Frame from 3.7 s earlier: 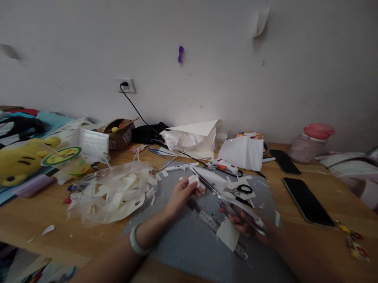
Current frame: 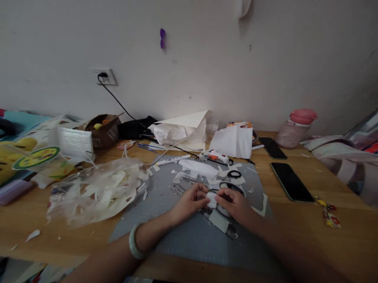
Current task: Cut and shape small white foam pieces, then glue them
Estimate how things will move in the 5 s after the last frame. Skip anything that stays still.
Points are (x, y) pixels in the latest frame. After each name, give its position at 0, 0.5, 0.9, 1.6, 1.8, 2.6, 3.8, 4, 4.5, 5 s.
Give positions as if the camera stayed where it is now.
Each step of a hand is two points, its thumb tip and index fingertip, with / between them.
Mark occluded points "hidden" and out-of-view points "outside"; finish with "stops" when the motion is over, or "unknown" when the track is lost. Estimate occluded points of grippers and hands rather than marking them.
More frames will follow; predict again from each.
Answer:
small white foam piece: (211, 200) (209, 199) (205, 191) (200, 188) (205, 193) (207, 195) (208, 194) (208, 197) (208, 193) (199, 182)
left hand: (213, 199)/(206, 193) (212, 198)/(201, 193) (206, 189)/(197, 189) (201, 185)/(200, 184) (204, 194)/(207, 188) (207, 203)/(209, 185) (210, 197)/(205, 190) (209, 193)/(206, 194) (209, 194)/(207, 196) (199, 182)/(199, 179)
right hand: (215, 197)/(214, 201) (214, 197)/(216, 201) (214, 194)/(216, 197) (211, 195)/(213, 198) (208, 193)/(209, 196) (210, 193)/(214, 196) (212, 193)/(212, 196) (211, 194)/(212, 197) (210, 196)/(210, 198) (212, 197)/(208, 198)

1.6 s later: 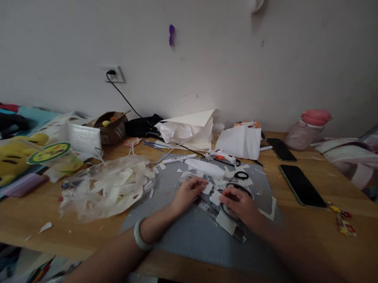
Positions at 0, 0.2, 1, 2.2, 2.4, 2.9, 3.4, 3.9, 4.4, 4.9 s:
small white foam piece: (207, 188) (212, 194) (214, 195) (215, 195) (215, 197) (215, 194) (206, 182) (201, 178) (203, 180) (204, 185)
left hand: (208, 186)/(207, 184) (211, 194)/(214, 188) (214, 204)/(216, 186) (218, 197)/(212, 190) (217, 193)/(213, 194) (217, 195)/(214, 196) (206, 182)/(205, 179) (202, 184)/(202, 175) (204, 186)/(205, 176) (203, 189)/(206, 177)
right hand: (218, 196)/(220, 199) (215, 194)/(216, 196) (217, 194)/(221, 196) (219, 193)/(219, 197) (218, 194)/(219, 198) (217, 197)/(217, 198) (220, 198)/(215, 199) (215, 211)/(214, 215) (208, 217)/(211, 207) (208, 188)/(209, 191)

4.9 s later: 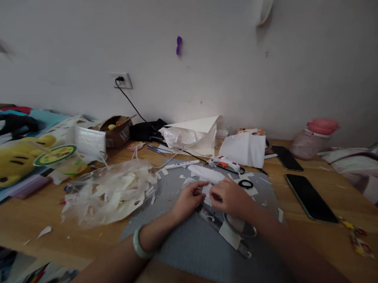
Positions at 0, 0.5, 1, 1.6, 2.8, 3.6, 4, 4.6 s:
left hand: (206, 197)/(210, 184) (207, 199)/(207, 176) (206, 196)/(204, 175) (211, 190)/(206, 190) (210, 189)/(206, 191) (209, 188)/(205, 189) stops
right hand: (211, 196)/(212, 199) (211, 187)/(209, 191) (209, 187)/(210, 188) (208, 190)/(208, 187) (207, 190)/(205, 189) (215, 182)/(213, 184) (228, 176)/(219, 177) (209, 186)/(209, 187)

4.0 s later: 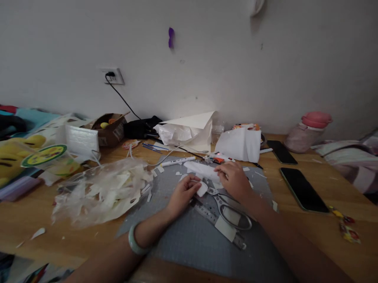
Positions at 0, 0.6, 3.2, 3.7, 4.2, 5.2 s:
left hand: (204, 184)/(200, 182) (204, 185)/(202, 184) (207, 190)/(205, 185) (208, 194)/(205, 186) (208, 195)/(207, 186) (206, 199)/(207, 187)
right hand: (224, 172)/(214, 173) (205, 182)/(205, 184) unknown

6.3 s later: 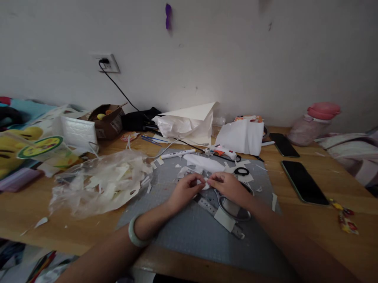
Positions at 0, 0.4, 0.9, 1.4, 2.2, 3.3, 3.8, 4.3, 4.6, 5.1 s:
large grey-and-white scissors: (224, 202) (224, 202) (224, 202) (224, 202) (225, 203) hidden (227, 193) (223, 194) stops
small white foam piece: (205, 182) (206, 180) (226, 166) (292, 131) (202, 179) (187, 162) (186, 161) (187, 162) (188, 164) (189, 166)
small white foam piece: hidden (199, 181) (195, 201) stops
left hand: (205, 185)/(204, 184) (202, 182)/(198, 170) (202, 196)/(200, 201) (205, 198)/(208, 192) (203, 180)/(205, 175) (187, 164)/(187, 158) (185, 163)/(186, 156) (192, 167)/(187, 156) (194, 169)/(188, 156) (196, 171)/(189, 155)
right hand: (208, 181)/(209, 186) (210, 179)/(213, 185) (222, 163)/(224, 167) (292, 138)/(289, 141) (215, 187)/(215, 182) unknown

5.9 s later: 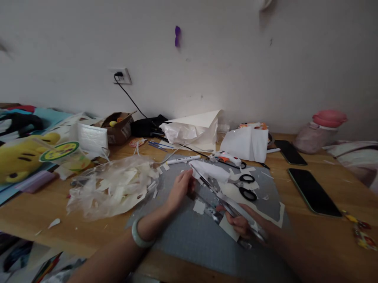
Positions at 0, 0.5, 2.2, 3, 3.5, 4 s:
left hand: (193, 170)/(194, 180) (202, 174)/(201, 182) stops

